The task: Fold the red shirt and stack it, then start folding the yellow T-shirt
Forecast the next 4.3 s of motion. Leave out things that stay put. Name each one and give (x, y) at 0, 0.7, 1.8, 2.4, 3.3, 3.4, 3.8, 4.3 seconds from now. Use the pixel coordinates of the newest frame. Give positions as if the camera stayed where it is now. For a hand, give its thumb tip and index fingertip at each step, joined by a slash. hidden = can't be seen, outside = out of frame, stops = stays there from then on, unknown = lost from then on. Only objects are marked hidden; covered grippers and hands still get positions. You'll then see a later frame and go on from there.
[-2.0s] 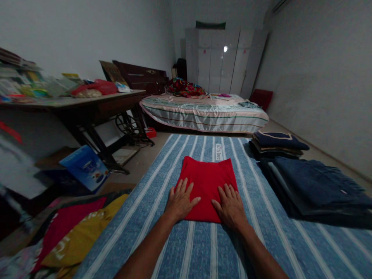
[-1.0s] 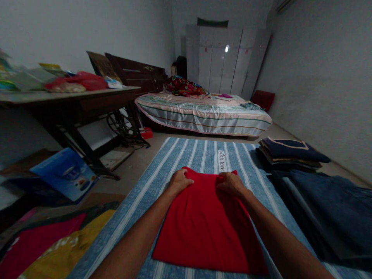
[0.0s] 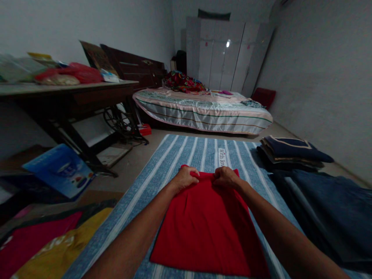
red shirt: (206, 217) (210, 220) outside outside outside (216, 276) (217, 276) (220, 263)
left hand: (197, 182)/(200, 179) (199, 199)/(203, 198) unknown
right hand: (216, 183)/(217, 181) (221, 192)/(214, 179) unknown

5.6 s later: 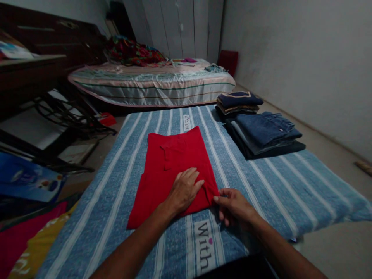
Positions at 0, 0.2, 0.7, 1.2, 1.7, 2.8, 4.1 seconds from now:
red shirt: (172, 174) (173, 170) (174, 165) (173, 162) (179, 178) (179, 177) (176, 178)
left hand: (202, 183)/(202, 174) (208, 171)/(213, 171) (209, 172)/(211, 175) (205, 166)/(204, 170) (199, 164)/(198, 167) (203, 167)/(200, 162) (193, 173)/(194, 166)
right hand: (212, 196)/(216, 199) (212, 195)/(215, 200) (211, 197)/(214, 200) (212, 198)/(215, 198) (214, 203)/(217, 205) (208, 194)/(215, 199) (209, 189)/(209, 192)

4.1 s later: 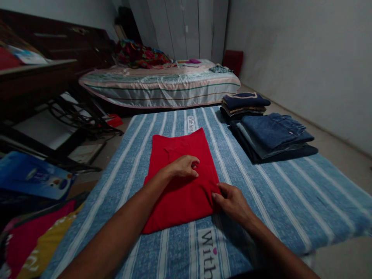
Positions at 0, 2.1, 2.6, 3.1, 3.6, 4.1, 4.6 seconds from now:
right hand: (214, 194)/(214, 198) (222, 213)/(218, 211) (224, 210)/(216, 202) (201, 246)/(196, 213) (202, 240)/(197, 242) (196, 194)/(196, 194) (196, 186)/(198, 182)

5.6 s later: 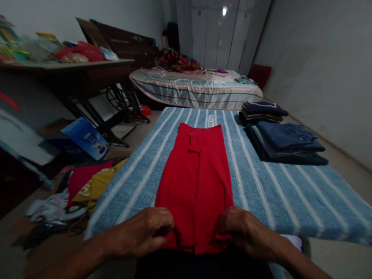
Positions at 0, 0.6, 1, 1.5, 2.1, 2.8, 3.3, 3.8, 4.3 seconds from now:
red shirt: (196, 186) (197, 185) (197, 186) (197, 186) (195, 180) (196, 154) stops
left hand: (165, 239)/(165, 241) (155, 245)/(174, 234) (150, 249)/(163, 250) (149, 229)/(168, 219) (154, 217)/(165, 197) (182, 151)/(184, 150) (180, 151)/(177, 151) (172, 174)/(169, 164) (169, 170)/(169, 163)
right hand: (232, 239)/(220, 242) (227, 235)/(215, 238) (225, 235)/(212, 239) unknown

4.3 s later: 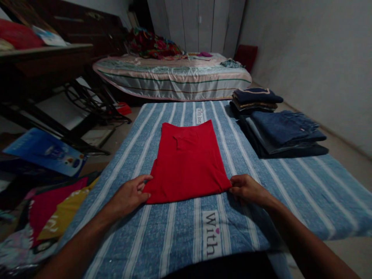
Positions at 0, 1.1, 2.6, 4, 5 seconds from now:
red shirt: (188, 164) (188, 151) (184, 162) stops
left hand: (152, 193)/(153, 180) (160, 177)/(165, 178) (216, 171)/(217, 162) (196, 176)/(195, 159) (149, 212)/(170, 193)
right hand: (229, 191)/(229, 192) (218, 158)/(212, 156) (215, 198)/(208, 190) (197, 173)/(199, 159) (218, 190)/(206, 183)

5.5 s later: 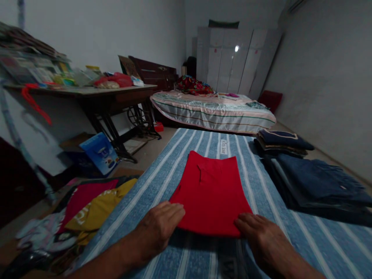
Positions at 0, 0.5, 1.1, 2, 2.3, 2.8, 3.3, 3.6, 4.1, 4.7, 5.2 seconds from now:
red shirt: (212, 195) (212, 171) (210, 176) (212, 171) stops
left hand: (171, 220)/(189, 214) (189, 159)/(189, 162) (195, 153)/(193, 154) (210, 177)/(208, 169) (210, 178)/(208, 169) (209, 185)/(208, 172) (202, 187)/(214, 180) (208, 183)/(215, 175) (213, 170)/(209, 163) (199, 169)/(197, 162) (187, 184)/(198, 176)

